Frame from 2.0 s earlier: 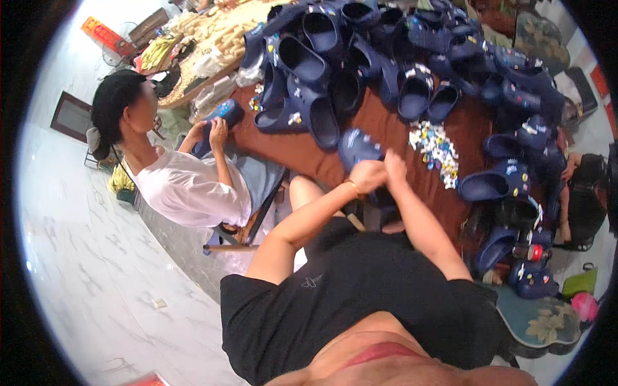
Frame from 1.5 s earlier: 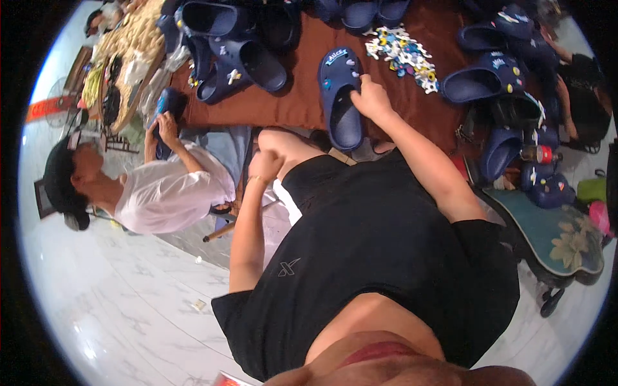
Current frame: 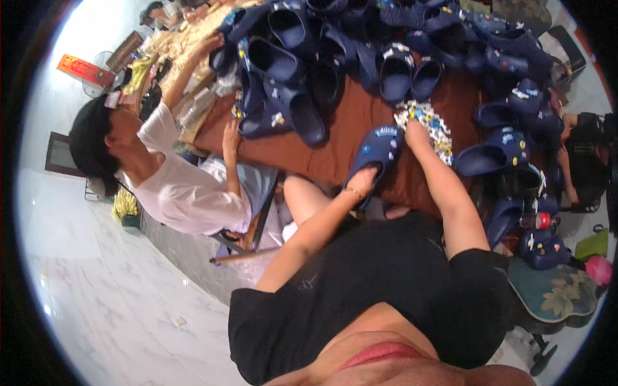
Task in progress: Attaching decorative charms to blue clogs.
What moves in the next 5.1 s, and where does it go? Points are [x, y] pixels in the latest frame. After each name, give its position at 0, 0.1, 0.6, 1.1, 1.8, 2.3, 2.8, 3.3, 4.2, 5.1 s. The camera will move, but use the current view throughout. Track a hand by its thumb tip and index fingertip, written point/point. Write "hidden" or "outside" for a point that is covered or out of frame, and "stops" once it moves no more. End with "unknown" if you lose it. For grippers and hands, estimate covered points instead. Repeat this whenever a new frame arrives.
navy clog with charms: [374, 162] [372, 158] [367, 165] [369, 163] [368, 156] [371, 163] [370, 161] [368, 134] outside outside
left hand: [373, 178]/[376, 171] [370, 177]/[373, 171] [374, 176]/[377, 173] [374, 176]/[378, 171] [374, 175]/[378, 174] [379, 178]/[385, 171] [358, 176]/[350, 160] [355, 156]/[354, 151] [351, 165]/[351, 159] [343, 165]/[344, 161]
right hand: [412, 129]/[411, 128] [409, 126]/[410, 124] [380, 134]/[379, 131] [396, 150]/[397, 150] [391, 148]/[397, 156] [394, 150]/[400, 153] [389, 192]/[389, 196] [369, 184]/[376, 173] [335, 61]/[335, 59] [513, 91]/[513, 101]

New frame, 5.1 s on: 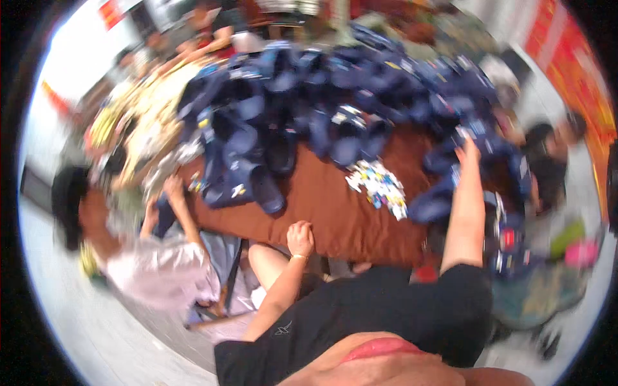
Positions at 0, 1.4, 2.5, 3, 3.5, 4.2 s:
navy clog with charms: [470, 143] [344, 234] [331, 219] [327, 216] [303, 154] [303, 160]
left hand: [306, 229]/[307, 225] [345, 237]/[339, 222] [333, 224]/[324, 225] [328, 221]/[323, 226] [308, 165]/[305, 162] [325, 240]/[324, 227]
right hand: [466, 133]/[466, 141] [376, 216]/[369, 216] [369, 172]/[370, 169] [365, 196]/[367, 194] [359, 208]/[363, 200] [473, 170]/[483, 164]

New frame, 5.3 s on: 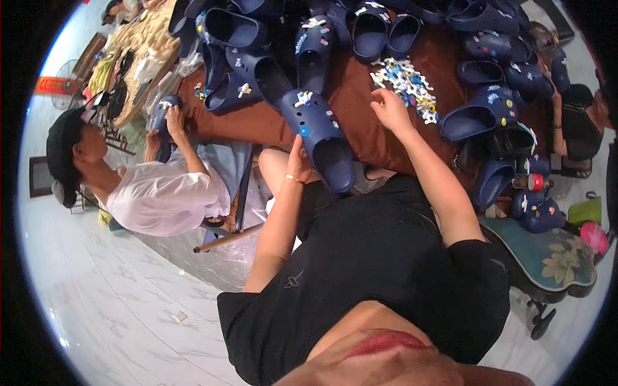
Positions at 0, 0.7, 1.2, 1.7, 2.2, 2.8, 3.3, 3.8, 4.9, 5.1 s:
navy clog with charms: [317, 138] [353, 133] [354, 128] [354, 131] [353, 127] [355, 131] [352, 129] [354, 127] stops
left hand: [298, 134]/[314, 132] [333, 113]/[329, 113] [359, 147]/[358, 145] [363, 149]/[357, 151] [365, 130]/[362, 123] [361, 138]/[356, 133] [358, 142]/[354, 143] stops
right hand: [372, 108]/[374, 98] [391, 104]/[393, 97] [371, 117]/[379, 115] [363, 117]/[371, 115] [428, 61]/[433, 55] [418, 53]/[418, 51] [406, 86]/[403, 81] [364, 96]/[363, 85] [368, 162]/[373, 153] [365, 163]/[374, 157]

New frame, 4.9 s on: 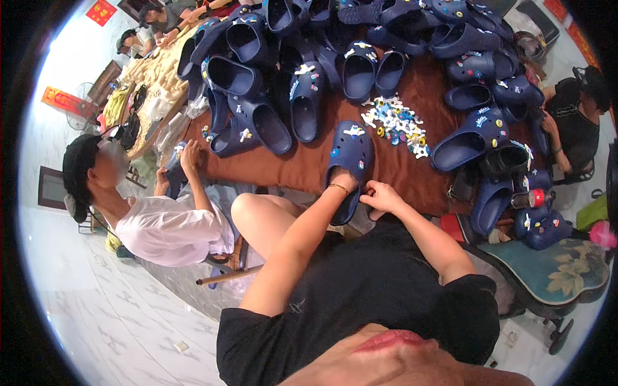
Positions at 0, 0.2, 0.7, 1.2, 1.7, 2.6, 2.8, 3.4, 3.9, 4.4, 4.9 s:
navy clog with charms: [349, 166] [350, 166] [341, 170] [359, 68] [343, 50] stops
navy clog with charms: [469, 140] [469, 140] [469, 140] [469, 140] [460, 130] [453, 133] [387, 155] [344, 164] [342, 170] [342, 169] [343, 162]
left hand: [355, 181]/[350, 180] [356, 181]/[352, 178] [352, 180]/[349, 179] [365, 173]/[370, 156] [328, 167]/[331, 158] [337, 151]/[326, 132] [334, 148]/[327, 136] [353, 171]/[354, 161] [362, 175]/[359, 172] [363, 176]/[361, 176] [358, 175]/[355, 175]
right hand: [364, 199]/[369, 190] [360, 201]/[370, 194] [352, 198]/[361, 199] [376, 80]/[379, 83] [439, 152]/[438, 163] [463, 153]/[466, 165] [412, 165]/[420, 171] [364, 151]/[370, 147] [354, 132]/[356, 130] [353, 137]/[356, 130] [354, 122]/[351, 119]

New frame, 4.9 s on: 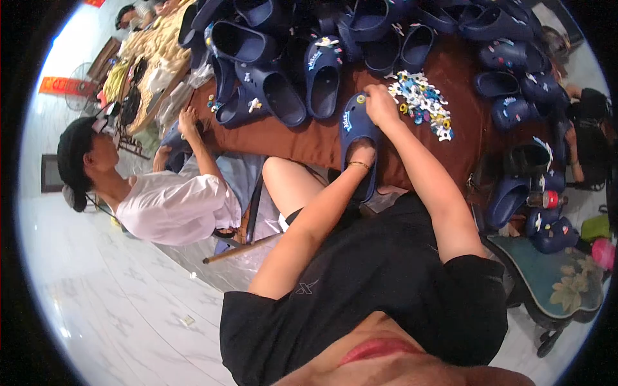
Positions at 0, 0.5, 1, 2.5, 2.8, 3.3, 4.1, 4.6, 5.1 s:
navy clog with charms: [359, 140] [352, 149] [354, 138] [362, 144] [367, 142] [368, 132] [334, 14] stops
navy clog with charms: [498, 84] [498, 84] [498, 84] [498, 84] [498, 84] [498, 84] [498, 84] [493, 84] [489, 97]
left hand: [371, 150]/[368, 151] [359, 152]/[355, 151] [360, 148]/[356, 148] [372, 151]/[368, 152] [374, 149]/[370, 151] [374, 145]/[371, 148] [355, 147]/[353, 135] stops
right hand: [371, 95]/[368, 92] [350, 104]/[352, 98] [402, 98]/[403, 91] [379, 115]/[375, 111] [386, 105]/[381, 102] [375, 180]/[387, 156] [418, 90]/[424, 87] [460, 97]/[471, 89] [474, 115]/[480, 110]

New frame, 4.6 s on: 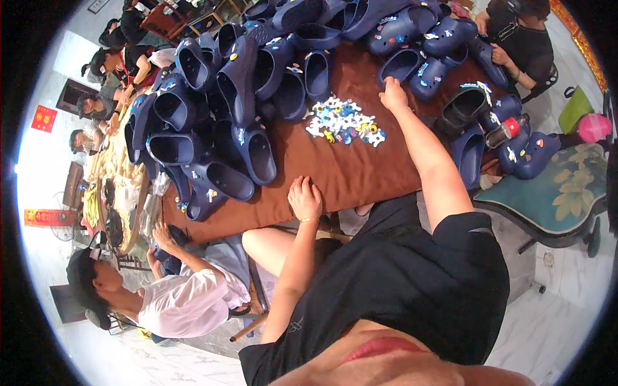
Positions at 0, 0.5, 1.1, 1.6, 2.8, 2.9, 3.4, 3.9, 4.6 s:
navy clog with charms: [401, 66] [389, 85] [313, 171] [314, 165] [317, 176] [316, 175] [317, 175] [296, 172] [221, 126]
left hand: [314, 186]/[308, 178] [310, 185]/[305, 179] [302, 190]/[298, 183] [326, 178]/[324, 171] [323, 183]/[325, 186] [323, 184]/[325, 187] [325, 181]/[325, 183] [315, 188]/[307, 185] [286, 185]/[269, 175]
right hand: [382, 94]/[388, 82] [391, 106]/[394, 98] [339, 215]/[337, 209] [387, 137]/[386, 134] [325, 142]/[327, 137] [325, 143]/[328, 138] [325, 140]/[327, 135] [329, 215]/[329, 200] [338, 118]/[339, 115]

